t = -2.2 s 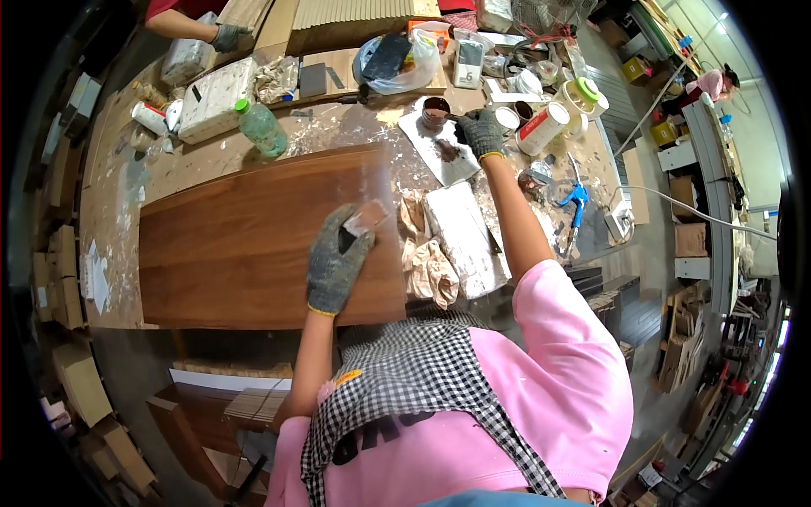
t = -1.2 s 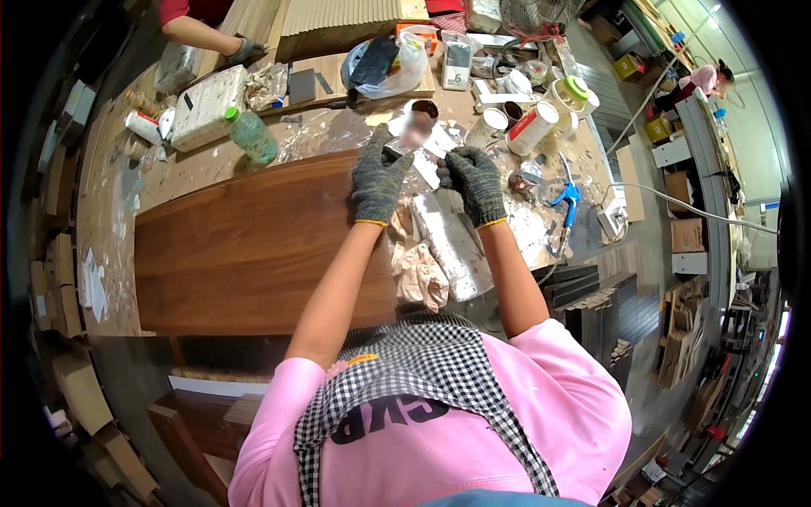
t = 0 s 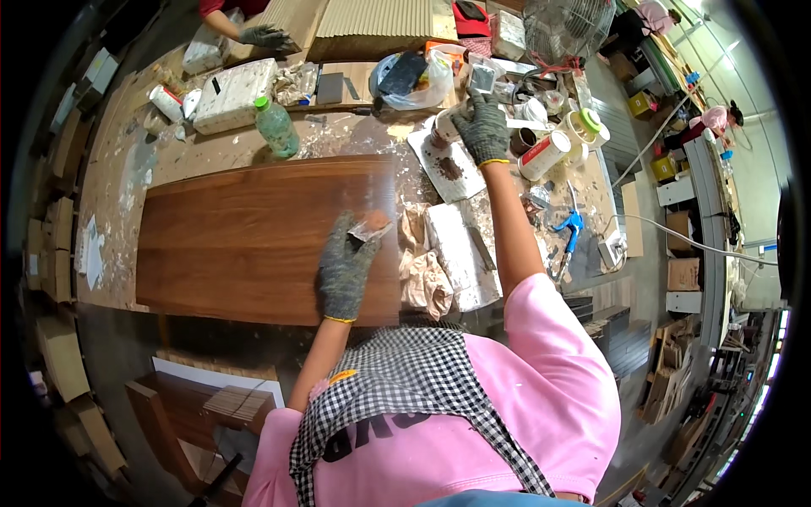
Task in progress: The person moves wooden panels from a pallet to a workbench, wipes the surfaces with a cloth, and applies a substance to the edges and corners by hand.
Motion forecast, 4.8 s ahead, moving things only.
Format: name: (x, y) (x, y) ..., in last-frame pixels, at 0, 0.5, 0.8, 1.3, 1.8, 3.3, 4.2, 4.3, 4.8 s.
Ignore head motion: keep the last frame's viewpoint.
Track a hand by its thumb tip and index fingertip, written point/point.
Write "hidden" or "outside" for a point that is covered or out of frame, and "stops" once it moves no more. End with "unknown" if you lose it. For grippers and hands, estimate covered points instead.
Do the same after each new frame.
brown wooden panel: (264, 241) (264, 241) (264, 241) (264, 241) (264, 241) (197, 246) (191, 248) (191, 248) (198, 247)
small putty-stained scraper: (370, 227) (396, 210) (441, 183) (448, 162) (454, 164) (348, 158) (153, 178) (155, 178) (161, 177)
left hand: (375, 243)/(351, 216) (397, 228)/(376, 199) (423, 239)/(397, 207) (268, 307)/(254, 295) (248, 339)/(236, 331) (148, 285)/(147, 281) stops
right hand: (457, 118)/(471, 91) (414, 226)/(403, 219) (451, 195)/(438, 192) (446, 173)/(454, 165) (453, 171)/(459, 162) (354, 164)/(353, 150) (154, 178)/(154, 175) (157, 178)/(156, 174) (162, 176)/(159, 171)

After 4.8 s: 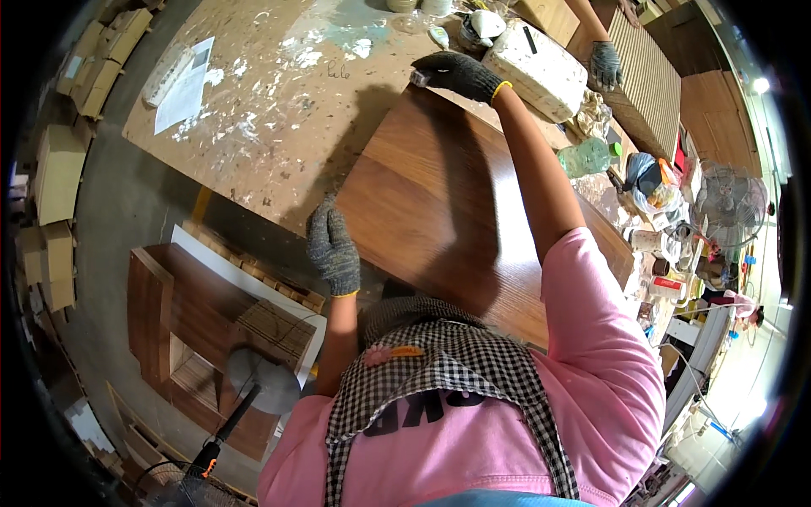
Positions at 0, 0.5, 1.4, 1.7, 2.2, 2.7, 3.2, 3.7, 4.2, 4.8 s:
brown wooden panel: (471, 219) (478, 217) (487, 220) (487, 219) (489, 222) (492, 224) (491, 230) (492, 233) (491, 234) (482, 235)
small putty-stained scraper: (419, 77) (439, 81) (488, 117) (486, 117) (514, 133) (535, 151) (509, 141) (557, 165) (620, 237) (631, 252)
left hand: (333, 215)/(330, 202) (332, 214)/(329, 201) (326, 215)/(324, 204) (326, 214)/(324, 202) (325, 215)/(324, 202) (323, 214)/(319, 199) (315, 211)/(311, 200) (310, 210)/(305, 197) (307, 208)/(304, 193) (293, 207)/(289, 192)
right hand: (427, 79)/(417, 66) (445, 84)/(437, 70) (491, 118)/(483, 105) (492, 119)/(484, 105) (516, 135)/(510, 126) (541, 154)/(532, 138) (519, 146)/(510, 132) (569, 180)/(564, 164) (626, 241)/(626, 231) (636, 256)/(638, 247)

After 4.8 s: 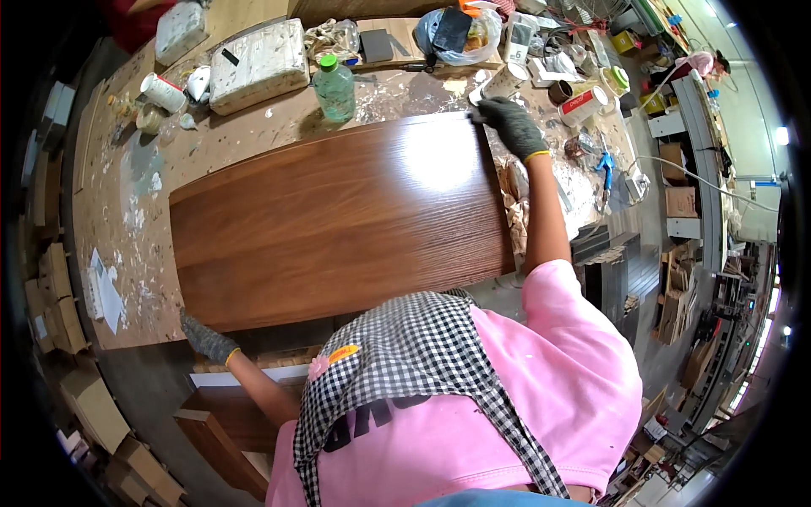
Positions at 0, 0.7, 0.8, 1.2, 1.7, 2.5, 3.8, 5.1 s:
brown wooden panel: (340, 222) (335, 222) (334, 221) (326, 223) (333, 222) (303, 230) (331, 218) (334, 215)
stained beige cloth: (513, 209) (513, 209) (508, 197) (507, 218) (283, 162) (319, 140) (389, 147) (264, 228)
left hand: (190, 321)/(183, 313) (192, 321)/(183, 313) (190, 322)/(182, 312) (187, 296)/(175, 297) (188, 293)/(185, 296) (190, 291)/(192, 291) (192, 292)/(185, 284) (187, 284)/(185, 284)
right hand: (483, 115)/(480, 104) (519, 219)/(513, 205) (511, 237)/(503, 217) (519, 207)/(513, 179) (282, 178)/(275, 155) (330, 150)/(337, 123) (382, 119)/(387, 109) (283, 205)/(276, 179)

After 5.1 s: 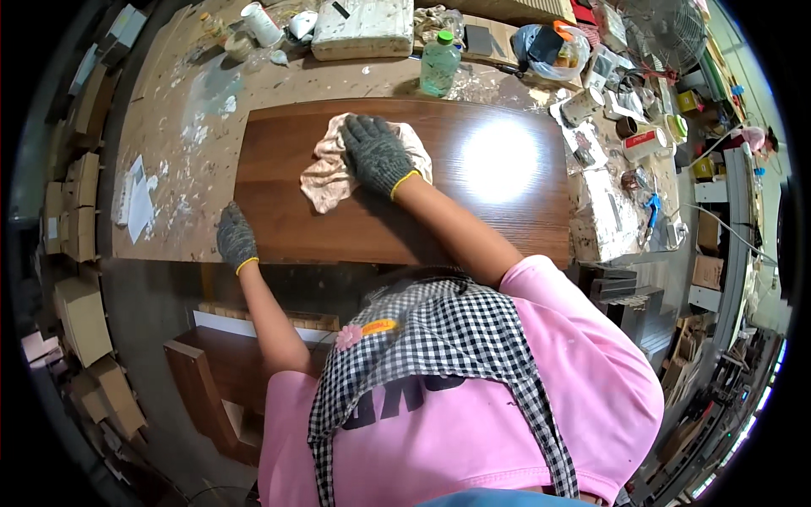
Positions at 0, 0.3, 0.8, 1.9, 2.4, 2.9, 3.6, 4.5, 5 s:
brown wooden panel: (403, 181) (399, 181) (397, 179) (401, 182) (392, 188) (396, 182) (391, 171) (397, 177) (382, 178)
stained beige cloth: (348, 162) (390, 153) (449, 158) (527, 135) (465, 134) (532, 152) (249, 147) (315, 262) (431, 34)
right hand: (368, 149)/(368, 124) (405, 150)/(398, 123) (454, 123)/(463, 108) (533, 133)/(536, 124) (475, 129)/(483, 111) (535, 137)/(542, 118) (247, 132)/(252, 115) (327, 268)/(293, 236) (439, 36)/(444, 25)

